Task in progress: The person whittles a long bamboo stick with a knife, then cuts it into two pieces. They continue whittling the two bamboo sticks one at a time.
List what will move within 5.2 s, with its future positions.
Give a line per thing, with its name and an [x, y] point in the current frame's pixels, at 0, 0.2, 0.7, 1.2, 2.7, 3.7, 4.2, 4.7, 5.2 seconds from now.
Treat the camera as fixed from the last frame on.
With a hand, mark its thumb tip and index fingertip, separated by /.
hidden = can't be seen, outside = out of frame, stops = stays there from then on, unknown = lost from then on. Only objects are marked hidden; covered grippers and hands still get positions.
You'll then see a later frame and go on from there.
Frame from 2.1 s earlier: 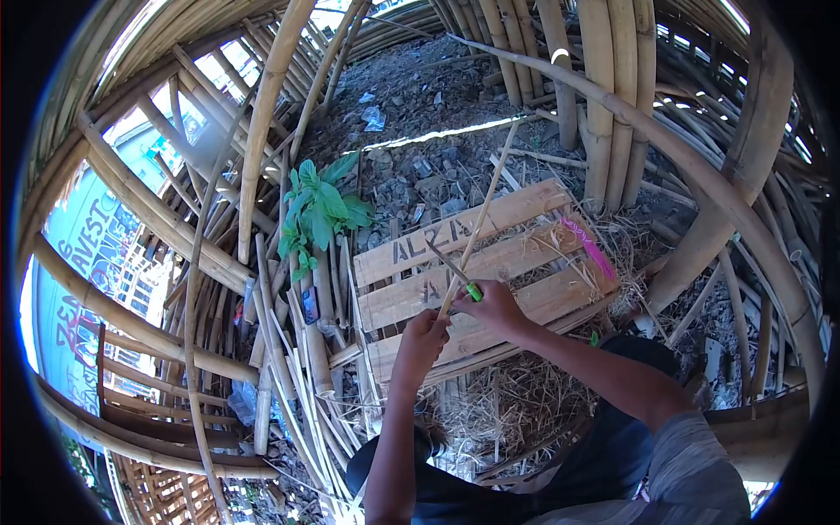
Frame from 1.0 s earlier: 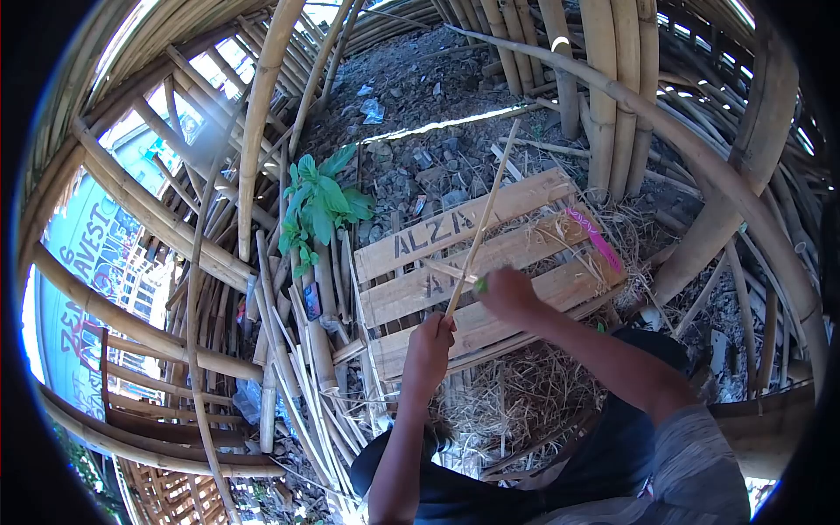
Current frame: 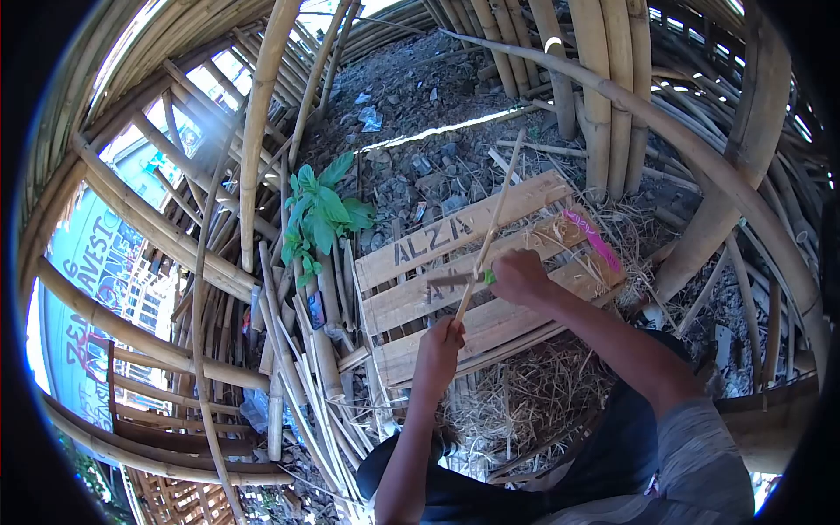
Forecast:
long thin bamboo stick: [463, 306] [467, 309] [454, 303] [456, 298] [458, 306] [455, 309] [448, 324] [466, 316] [467, 321]
green-handled knife: [471, 278] [478, 274] [477, 286] [455, 306] [478, 253] [465, 286] [539, 203] [473, 265] [486, 247]
left hand: [455, 322]/[459, 335] [458, 321]/[464, 334] [449, 315]/[456, 330] [449, 318]/[454, 335] [450, 321]/[451, 337] [450, 324]/[453, 337] [439, 340]/[446, 357] [456, 335]/[458, 346] [460, 338]/[460, 348]
right hand: [475, 302]/[488, 300] [494, 276]/[508, 277] [497, 296]/[509, 292] [474, 314]/[489, 311] [495, 259]/[507, 265] [484, 297]/[496, 293] [543, 223]/[553, 221] [476, 287]/[479, 280] [484, 260]/[492, 257]

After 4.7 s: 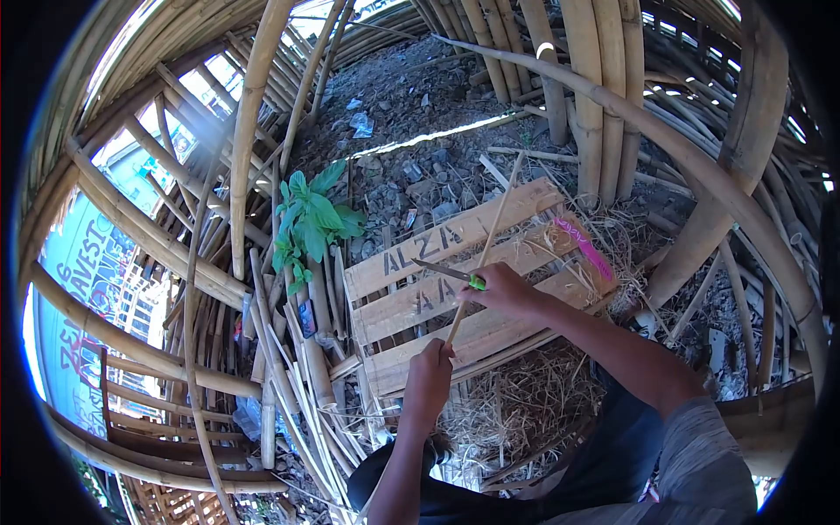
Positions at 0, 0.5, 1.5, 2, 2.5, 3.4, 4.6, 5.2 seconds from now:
long thin bamboo stick: [455, 327] [456, 332] [448, 336] [461, 355] [457, 393] [485, 393] [489, 371] [486, 364]
green-handled knife: [462, 276] [476, 257] [493, 244] [520, 263] [506, 281] [501, 371] [481, 387] [483, 375]
left hand: [445, 346]/[448, 357] [450, 349]/[450, 359] [443, 351]/[445, 359] [463, 368]/[463, 378] [463, 358]/[482, 377] [483, 402]/[488, 415] [485, 390]/[491, 401] [481, 385]/[483, 399]
right hand: [465, 298]/[468, 291] [474, 271]/[482, 267] [474, 261]/[483, 267] [494, 283]/[507, 285] [478, 314]/[497, 307] [502, 381]/[522, 381] [503, 395]/[511, 390] [504, 376]/[511, 372]

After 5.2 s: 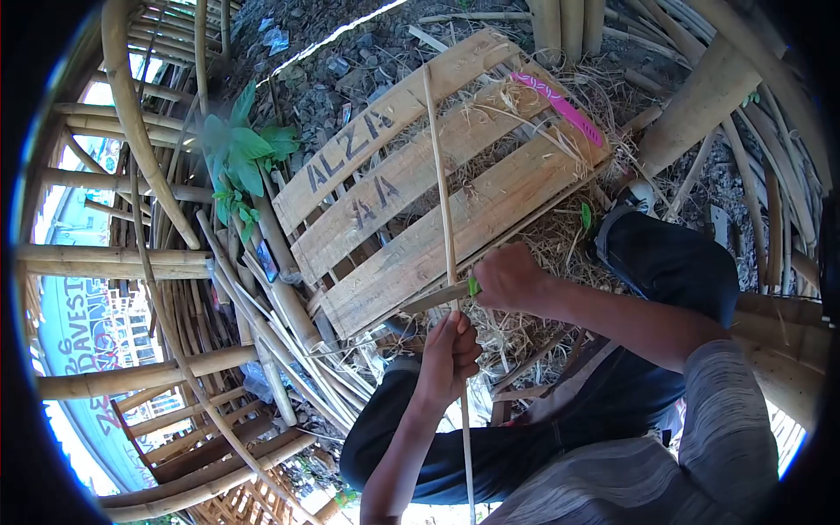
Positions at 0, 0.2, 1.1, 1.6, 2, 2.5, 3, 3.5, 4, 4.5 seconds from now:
long thin bamboo stick: [453, 282] [449, 284] [430, 294] [431, 281] [445, 274] [429, 294] [417, 295] [436, 300] [433, 298] [430, 293]
green-handled knife: [455, 291] [447, 284] [445, 311] [454, 276] [450, 288] [469, 311] [487, 360] [488, 366] [486, 366] [480, 367]
right hand: [482, 288]/[490, 280] [477, 282]/[487, 277] [473, 311]/[488, 306] [491, 271]/[487, 253] [473, 263]/[450, 216] [502, 291]/[508, 283] [500, 328]/[503, 320] [501, 338]/[504, 331] [498, 339]/[500, 332] [493, 341]/[493, 332]

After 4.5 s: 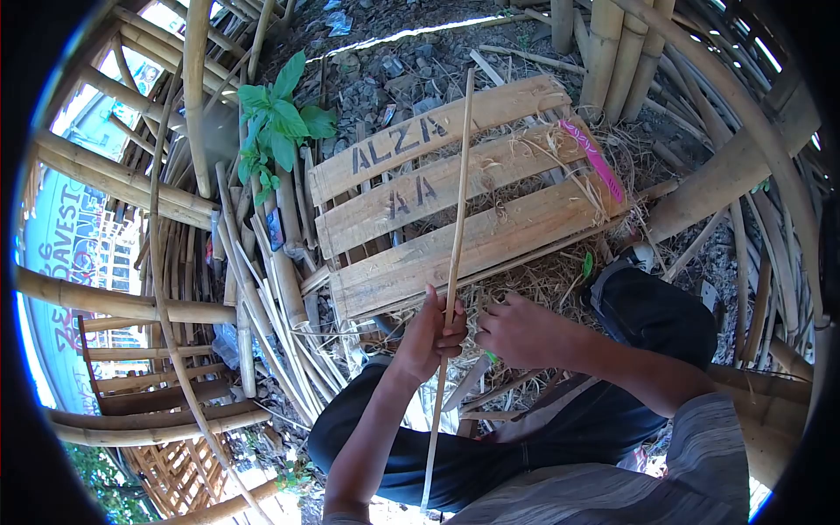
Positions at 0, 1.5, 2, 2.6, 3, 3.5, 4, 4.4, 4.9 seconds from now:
long thin bamboo stick: [451, 289] [459, 298] [467, 298] [472, 302] [472, 303] [471, 302] [469, 302] [474, 306] [502, 326]
green-handled knife: [478, 369] [468, 292] [466, 301] [472, 301] [466, 300] [471, 298] [465, 293] [476, 295] [514, 222]
left hand: [429, 286]/[459, 312] [460, 310]/[477, 312] [458, 308]/[469, 330] [467, 332]/[474, 354] [471, 337]/[477, 352] [470, 337]/[478, 354] [468, 337]/[475, 351] [472, 339]/[478, 353] [496, 369]/[502, 385]
right hand: [496, 346]/[496, 339] [480, 309]/[502, 303] [485, 312]/[498, 307] [495, 308]/[507, 304] [484, 310]/[499, 308] [490, 306]/[502, 307] [489, 312]/[501, 309] [498, 299]/[509, 296] [523, 244]/[534, 247]

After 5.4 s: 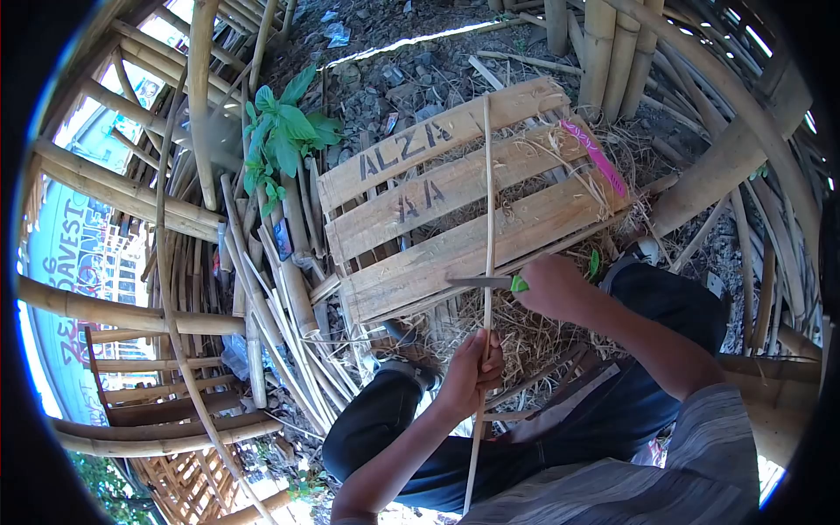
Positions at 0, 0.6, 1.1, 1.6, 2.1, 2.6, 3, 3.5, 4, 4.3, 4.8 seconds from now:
green-handled knife: [501, 282] [475, 333] [509, 261] [500, 241] [476, 323] [486, 291] [478, 288] [491, 278] [478, 322] [482, 311] [499, 257]
left hand: [481, 329]/[495, 345] [474, 331]/[479, 349] [479, 329]/[493, 337] [488, 333]/[503, 357] [472, 327]/[476, 347] [482, 333]/[482, 357] [473, 327]/[471, 353] [490, 347]/[490, 371] [477, 344]/[477, 370] [483, 349]/[484, 375] [486, 341]/[485, 368]
right hand: [521, 292]/[536, 288] [499, 335]/[511, 329] [493, 279]/[499, 295] [494, 263]/[497, 277] [495, 332]/[508, 330] [505, 300]/[521, 297] [501, 301]/[515, 295] [505, 297]/[519, 294] [502, 320]/[514, 317] [506, 300]/[517, 296] [519, 269]/[530, 265]

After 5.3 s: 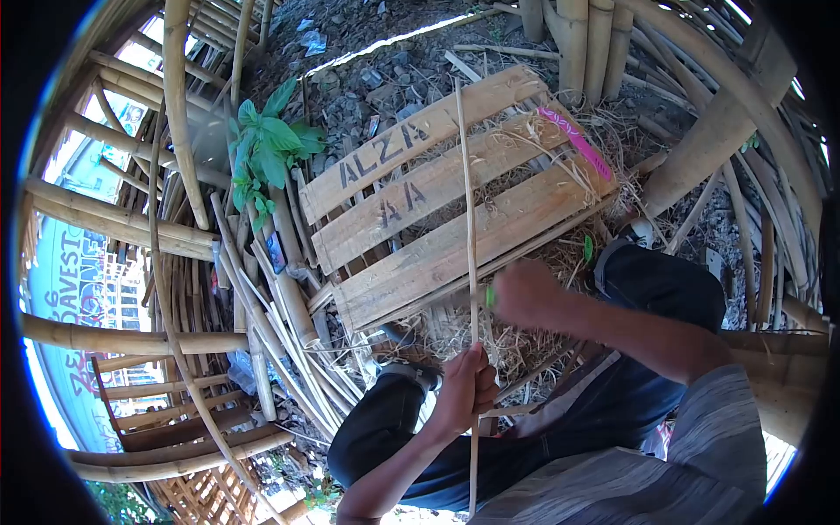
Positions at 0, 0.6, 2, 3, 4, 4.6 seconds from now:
long thin bamboo stick: [474, 304] [463, 299] [483, 285] [465, 290] [480, 298] [474, 306]
green-handled knife: [475, 298] [469, 306] [499, 206] [464, 265] [486, 216] [491, 226]
left hand: [474, 344]/[477, 370] [465, 336]/[463, 362] [475, 332]/[487, 351] [465, 330]/[468, 353] [478, 347]/[479, 371] [475, 362]/[477, 386]
right hand: [496, 282]/[511, 283] [492, 304]/[504, 298] [490, 221]/[493, 234] [486, 267]/[498, 264] [506, 235]/[520, 232] [512, 232]/[523, 236]

